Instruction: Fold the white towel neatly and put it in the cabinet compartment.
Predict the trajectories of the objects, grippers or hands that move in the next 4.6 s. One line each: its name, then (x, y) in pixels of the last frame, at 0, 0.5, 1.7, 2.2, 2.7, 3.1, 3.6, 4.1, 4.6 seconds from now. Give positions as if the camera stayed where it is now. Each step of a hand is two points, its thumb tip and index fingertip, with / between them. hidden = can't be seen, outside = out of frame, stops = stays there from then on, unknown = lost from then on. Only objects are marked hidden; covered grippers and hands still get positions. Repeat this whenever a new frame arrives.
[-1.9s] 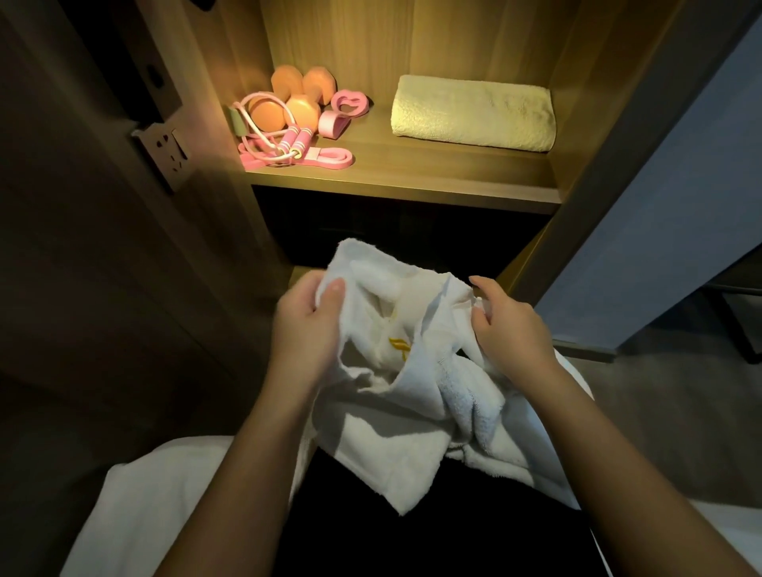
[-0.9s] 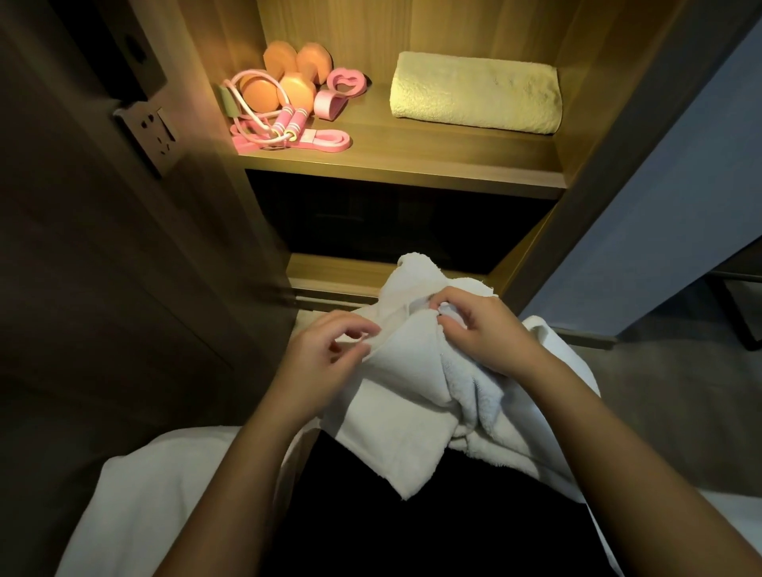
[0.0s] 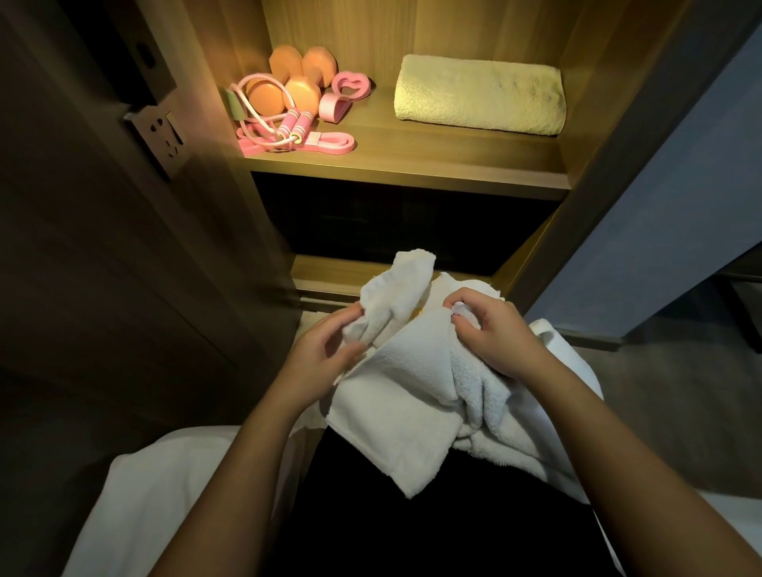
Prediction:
white towel: (423, 378) (411, 368) (419, 370) (438, 365) (442, 371) (449, 370) (479, 310) (472, 210) (478, 181)
left hand: (362, 338)/(364, 306) (317, 372)/(331, 382) (337, 415)/(337, 400) (392, 340)/(390, 343) (401, 318)/(397, 330) (418, 320)/(411, 321) (358, 121)/(355, 135) outside outside
right hand: (452, 314)/(441, 311) (448, 303)/(441, 300) (455, 302)/(448, 293) (460, 304)/(453, 298) (459, 301)/(459, 294) (472, 295)/(470, 306) (617, 177)/(623, 184) outside outside

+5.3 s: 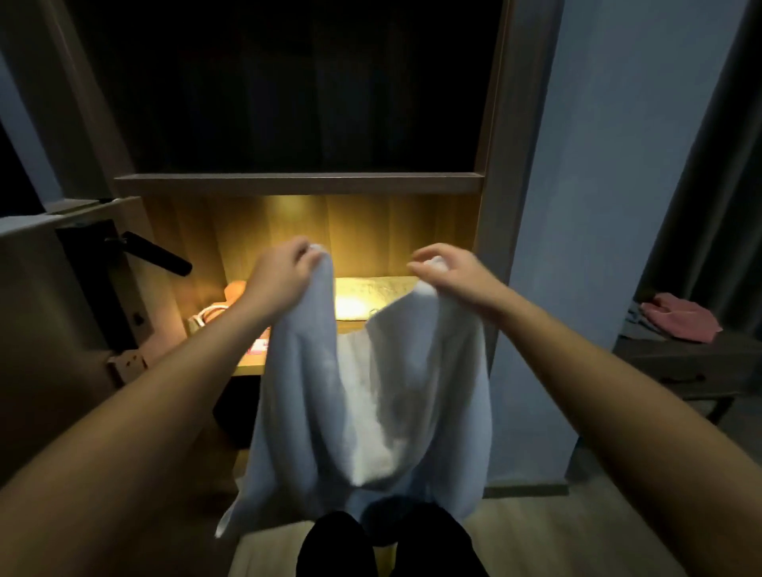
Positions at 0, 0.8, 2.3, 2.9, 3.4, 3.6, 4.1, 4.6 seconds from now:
white towel: (375, 404) (380, 402) (406, 404) (395, 400) (389, 402) (384, 390) (393, 397) (391, 402)
left hand: (318, 248)/(316, 261) (356, 300)/(356, 308) (325, 324)/(321, 319) (357, 279)/(364, 302) (388, 298)/(388, 310) (372, 280)/(374, 292) (348, 258)/(346, 272) (335, 261)/(335, 272)
right hand: (409, 265)/(409, 260) (362, 284)/(370, 296) (395, 265)/(393, 269) (400, 269)/(398, 269) (401, 291)/(397, 301) (413, 362)/(410, 354) (460, 424)/(458, 411) (519, 448)/(514, 453)

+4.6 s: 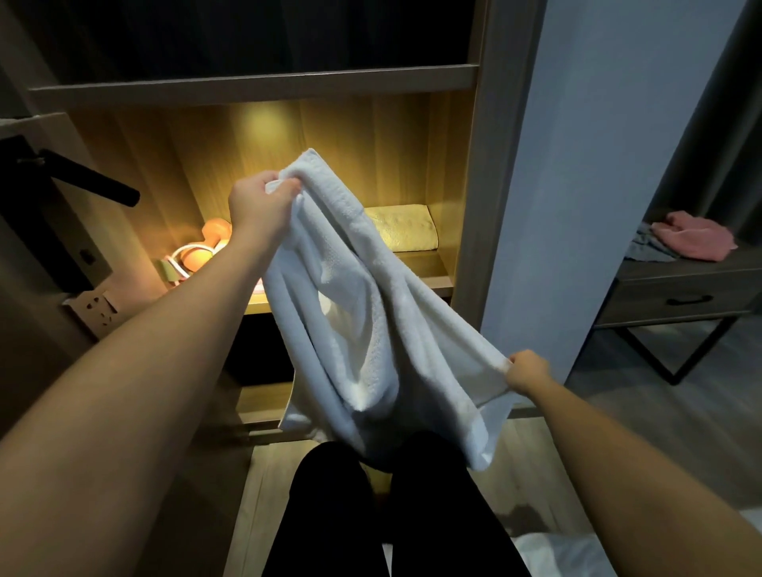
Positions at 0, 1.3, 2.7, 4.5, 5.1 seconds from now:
white towel: (375, 333) (365, 353) (350, 360) hidden hidden
left hand: (296, 174)/(298, 188) (266, 204)/(263, 219) (293, 223)/(284, 247) unknown
right hand: (512, 374)/(507, 379) (553, 440)/(557, 439) (424, 241)/(425, 251) unknown

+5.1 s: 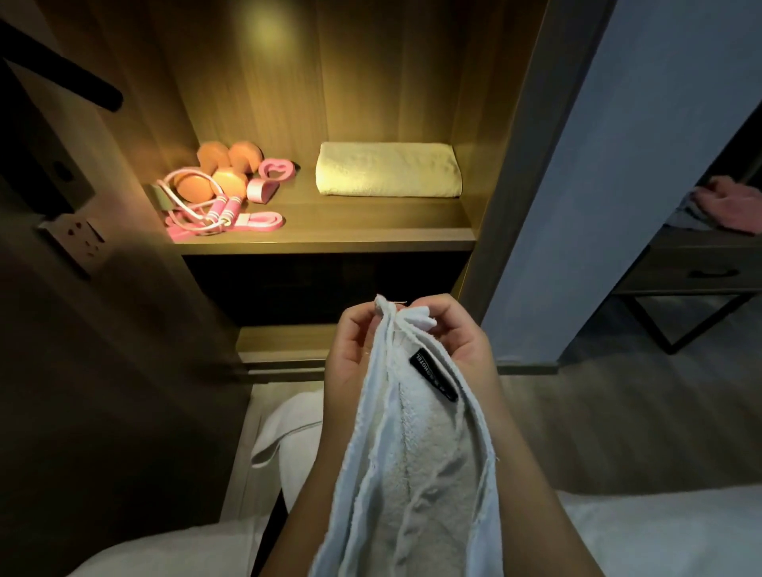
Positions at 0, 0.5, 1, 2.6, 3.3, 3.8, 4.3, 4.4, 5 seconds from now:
white towel: hidden (393, 439) (403, 450) (407, 443) (398, 448) (412, 471) (425, 492) (431, 494) (413, 390)

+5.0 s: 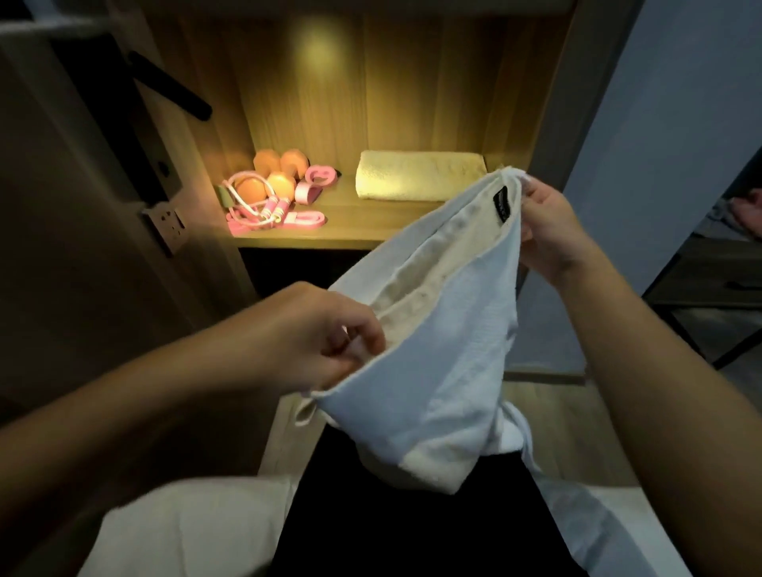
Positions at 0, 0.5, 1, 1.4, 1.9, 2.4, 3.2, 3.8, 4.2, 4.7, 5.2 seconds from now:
white towel: (435, 339) (448, 202) (463, 218) (458, 222) (402, 224) (379, 221) (418, 218) (453, 196) (469, 198) (481, 198) (477, 213)
left hand: (363, 367)/(387, 355) (306, 138)/(319, 125) (333, 225)/(336, 219) (354, 243)/(352, 241) (325, 148)/(315, 137) (281, 97)/(287, 82) (283, 217)/(284, 205) (312, 174)/(317, 128) (316, 183)/(327, 156) (336, 193)/(343, 180) (345, 203)/(348, 196)
right hand: (494, 186)/(483, 187) outside/(542, 1) (514, 44)/(508, 54) (508, 70)/(505, 75) (527, 108)/(522, 111) (512, 115)/(506, 120) (481, 64)/(477, 65) outside outside outside/(571, 2) (574, 34)/(565, 36)

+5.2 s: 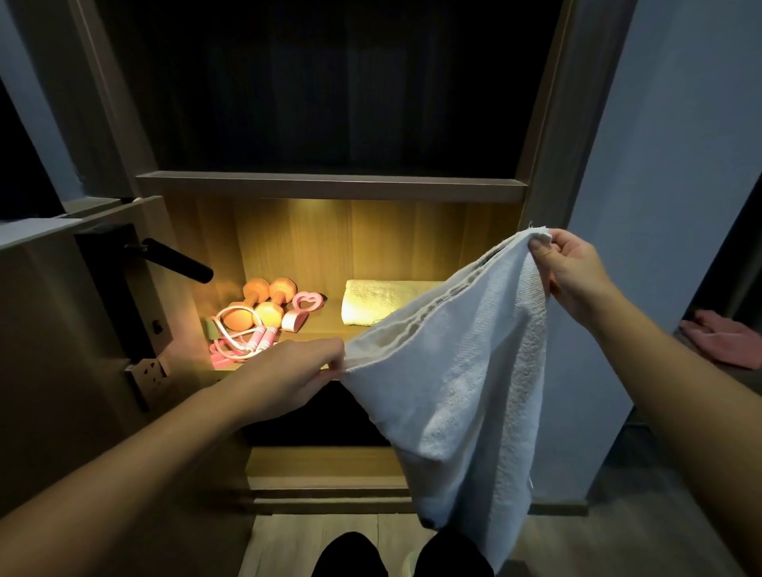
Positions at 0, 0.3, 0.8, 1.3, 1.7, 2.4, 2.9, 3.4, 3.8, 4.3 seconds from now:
white towel: (464, 387) (465, 392) (423, 400) (412, 390) (444, 401) (448, 411) (443, 382) (404, 356) (402, 370) (413, 386)
left hand: (337, 375)/(341, 373) (352, 383)/(363, 354) (334, 294)/(329, 296) (328, 314)/(330, 309) (363, 339)/(370, 338) (387, 407)/(391, 403) (356, 281)/(357, 278) (308, 233)/(304, 238) (300, 264)/(293, 273) (297, 304)/(283, 294)
right hand: (529, 238)/(522, 236) (535, 244)/(529, 242) (520, 251)/(525, 257) (514, 259)/(519, 263) (521, 247)/(525, 250) (503, 262)/(506, 261) (545, 228)/(547, 235) (506, 225)/(510, 232) (491, 256)/(496, 262) (479, 240)/(484, 245)

